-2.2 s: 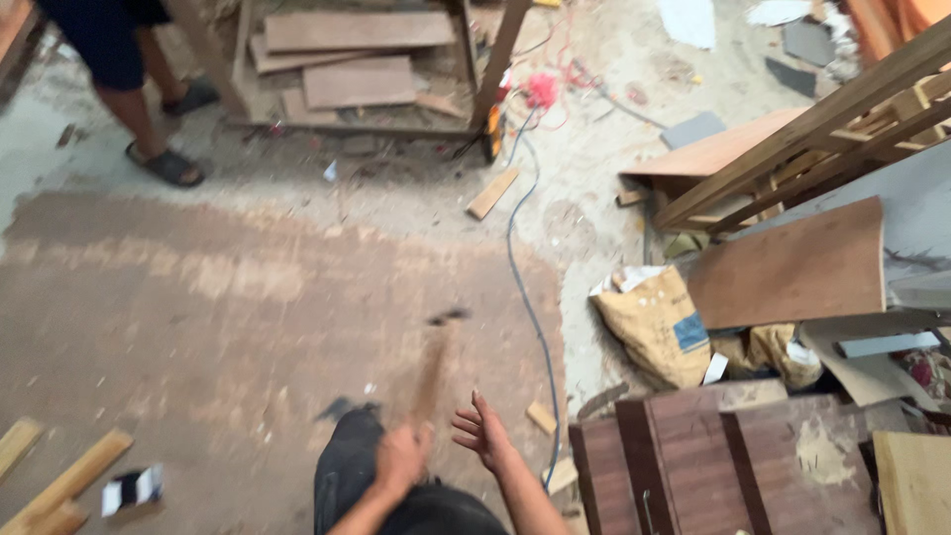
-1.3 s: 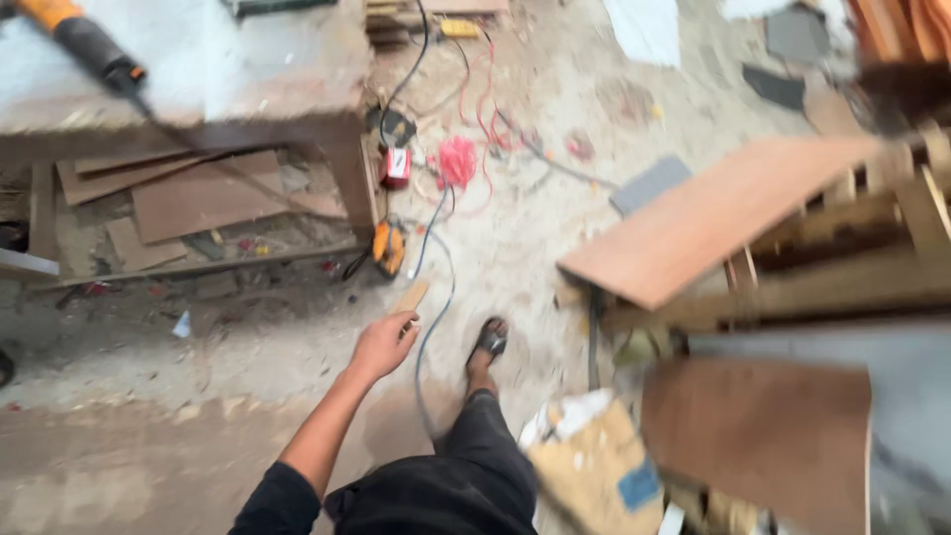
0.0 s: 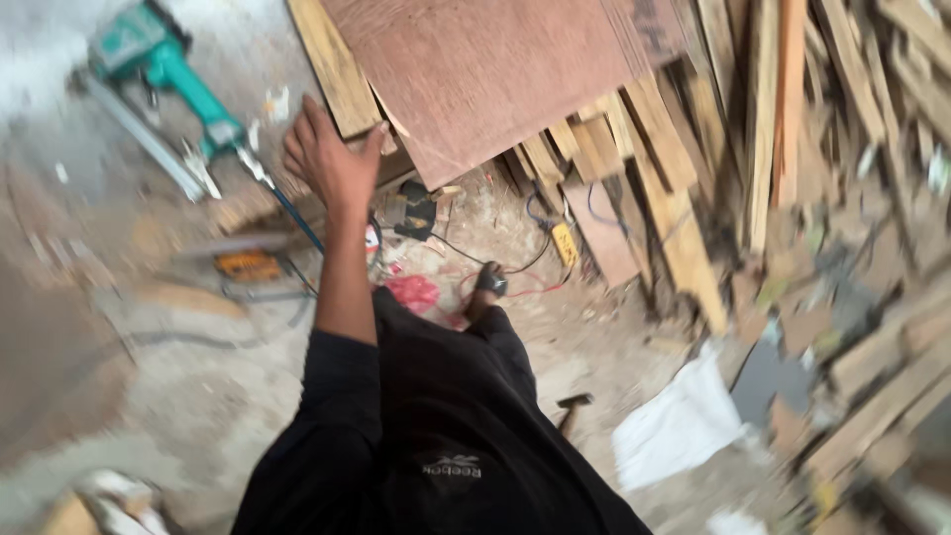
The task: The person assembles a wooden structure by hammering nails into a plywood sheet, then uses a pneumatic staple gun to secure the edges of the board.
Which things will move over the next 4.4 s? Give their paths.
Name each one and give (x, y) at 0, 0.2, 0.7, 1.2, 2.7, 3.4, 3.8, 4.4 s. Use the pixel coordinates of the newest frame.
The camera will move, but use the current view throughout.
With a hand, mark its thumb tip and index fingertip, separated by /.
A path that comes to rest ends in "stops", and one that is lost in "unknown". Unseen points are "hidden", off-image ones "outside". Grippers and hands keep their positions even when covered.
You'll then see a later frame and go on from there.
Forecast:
hammer with wooden handle: (568, 419) (623, 366) (661, 221) (751, 42) outside outside outside outside
pale yellow wooden plank: (330, 62) (331, 72) (290, 15) (205, 27) hidden hidden hidden hidden
left hand: (384, 129)/(302, 94) (372, 140)/(313, 100) (325, 87)/(264, 52) (257, 116)/(213, 95) (511, 59)/(474, 2) (396, 75)/(364, 51) (397, 71)/(364, 53) (435, 79)/(371, 79)
right hand: (552, 418)/(551, 433) (610, 350)/(612, 362) (639, 231)/(646, 243) (717, 77)/(720, 77) outside outside outside outside

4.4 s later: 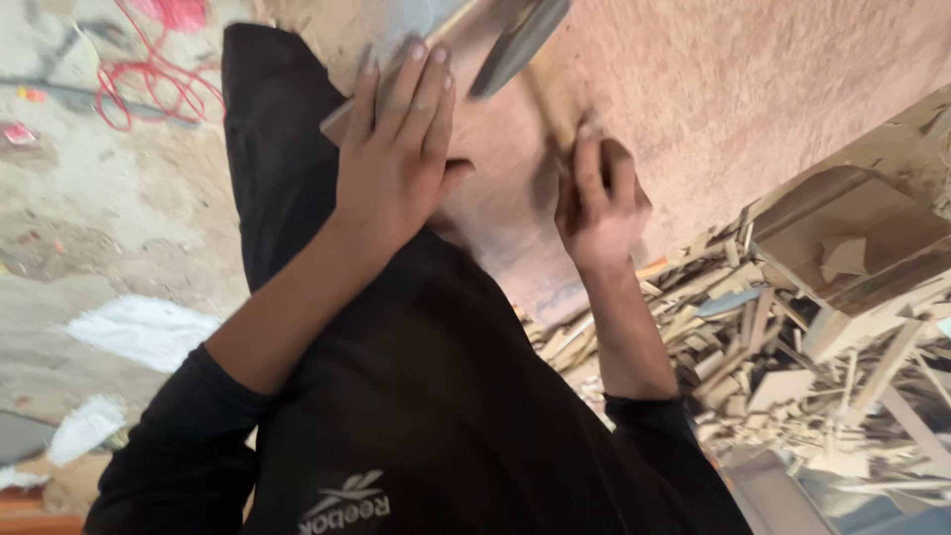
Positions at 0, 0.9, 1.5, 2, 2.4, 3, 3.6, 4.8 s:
hammer with wooden handle: (562, 111) (651, 130) (576, 125) (594, 111) (629, 117) (619, 113) (600, 108) (566, 156)
left hand: (460, 173)/(445, 75) (463, 174)/(443, 93) (462, 175)/(438, 91) (462, 179)/(439, 95) (462, 177)/(438, 95) (463, 180)/(437, 98) (464, 175)/(441, 96) (462, 202)/(443, 125)
right hand: (568, 160)/(585, 129) (628, 177)/(651, 134) (563, 171)/(611, 125) (595, 165)/(623, 112) (621, 162)/(650, 103) (617, 151)/(635, 96) (609, 153)/(632, 104) (557, 200)/(595, 153)

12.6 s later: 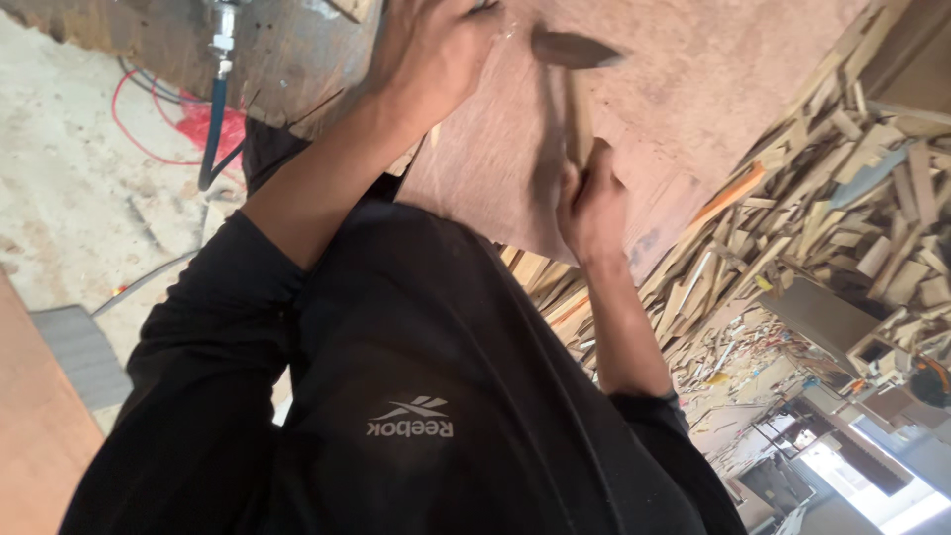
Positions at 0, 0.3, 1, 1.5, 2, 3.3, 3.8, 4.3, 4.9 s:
hammer with wooden handle: (580, 126) (736, 162) (581, 196) (686, 132) (656, 103) (609, 158) (733, 128) (743, 121) (684, 124)
left hand: (485, 26)/(502, 13) (492, 21)/(506, 8) (533, 70)/(539, 49) (553, 191)/(525, 122) (552, 195)/(515, 124) (494, 194)/(456, 161) unknown
right hand: (594, 147)/(618, 124) (656, 184)/(658, 178) (584, 229)/(595, 209) (681, 137)/(696, 88) (658, 109)/(671, 59) (619, 157)/(599, 152) (694, 151)/(730, 118) (691, 145)/(735, 96) (692, 120)/(668, 98)

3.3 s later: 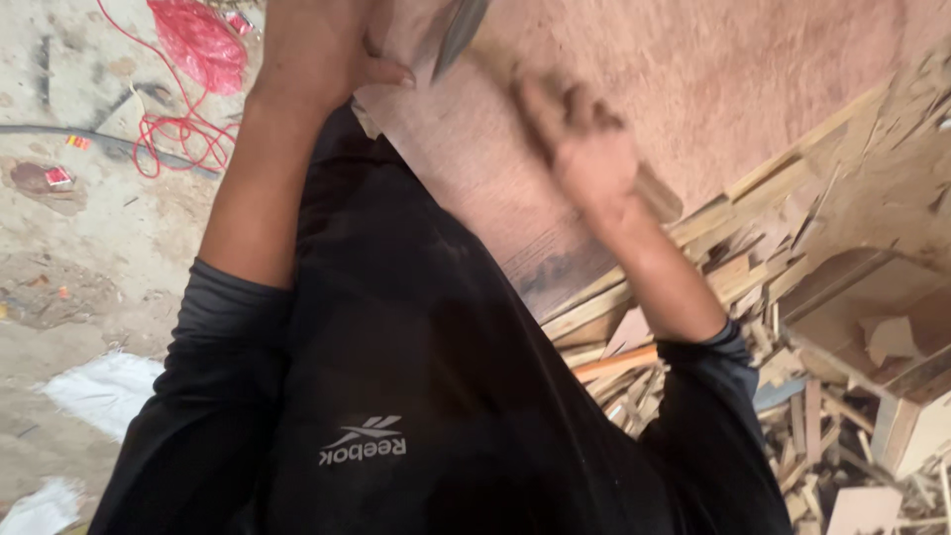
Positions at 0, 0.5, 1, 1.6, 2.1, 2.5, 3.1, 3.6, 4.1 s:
hammer with wooden handle: (535, 92) (668, 46) (679, 48) (621, 77) (632, 65) (577, 80) (515, 123) (595, 78) (612, 67)
right hand: (547, 104)/(525, 68) (622, 78)/(668, 20) (621, 71)/(678, 7) (629, 64)/(612, 45) (629, 55)/(641, 13) (573, 107)/(597, 51) (527, 135)/(539, 97) (610, 72)/(590, 75) (616, 91)/(626, 61)

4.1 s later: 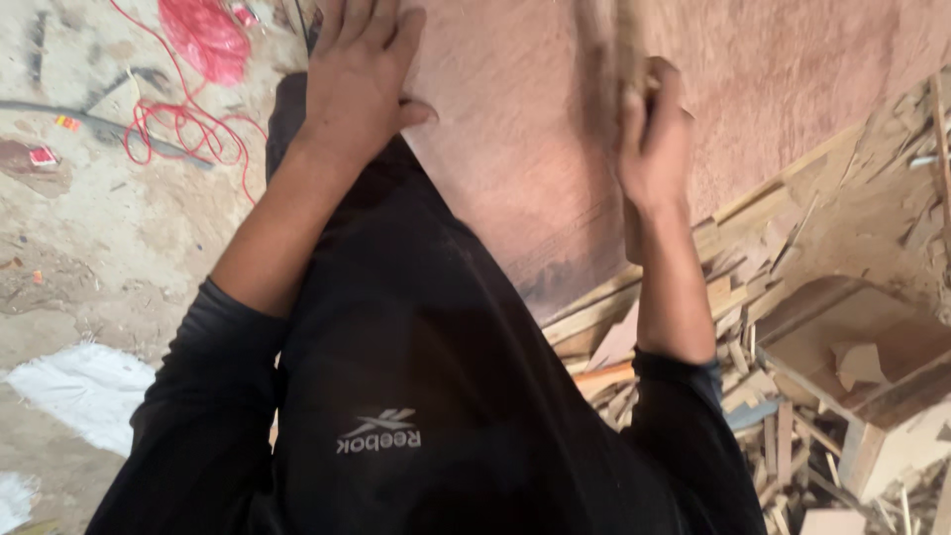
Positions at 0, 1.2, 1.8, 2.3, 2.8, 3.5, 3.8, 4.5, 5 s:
hammer with wooden handle: (632, 74) (616, 120) (542, 143) (639, 115) (616, 121) (629, 120) (689, 99) (585, 160) (636, 129)
left hand: (426, 119)/(416, 17) (464, 139)/outside (447, 130)/outside (451, 131)/outside (452, 132)/outside (451, 130)/outside (453, 132)/outside (494, 78)/(510, 20) (535, 90)/(554, 50)
right hand: (635, 98)/(645, 69) (609, 150)/(638, 106) (550, 172)/(561, 131) (637, 122)/(630, 87) (622, 122)/(629, 85) (633, 132)/(662, 86) (659, 125)/(703, 84) (588, 189)/(598, 159) (655, 139)/(654, 116)

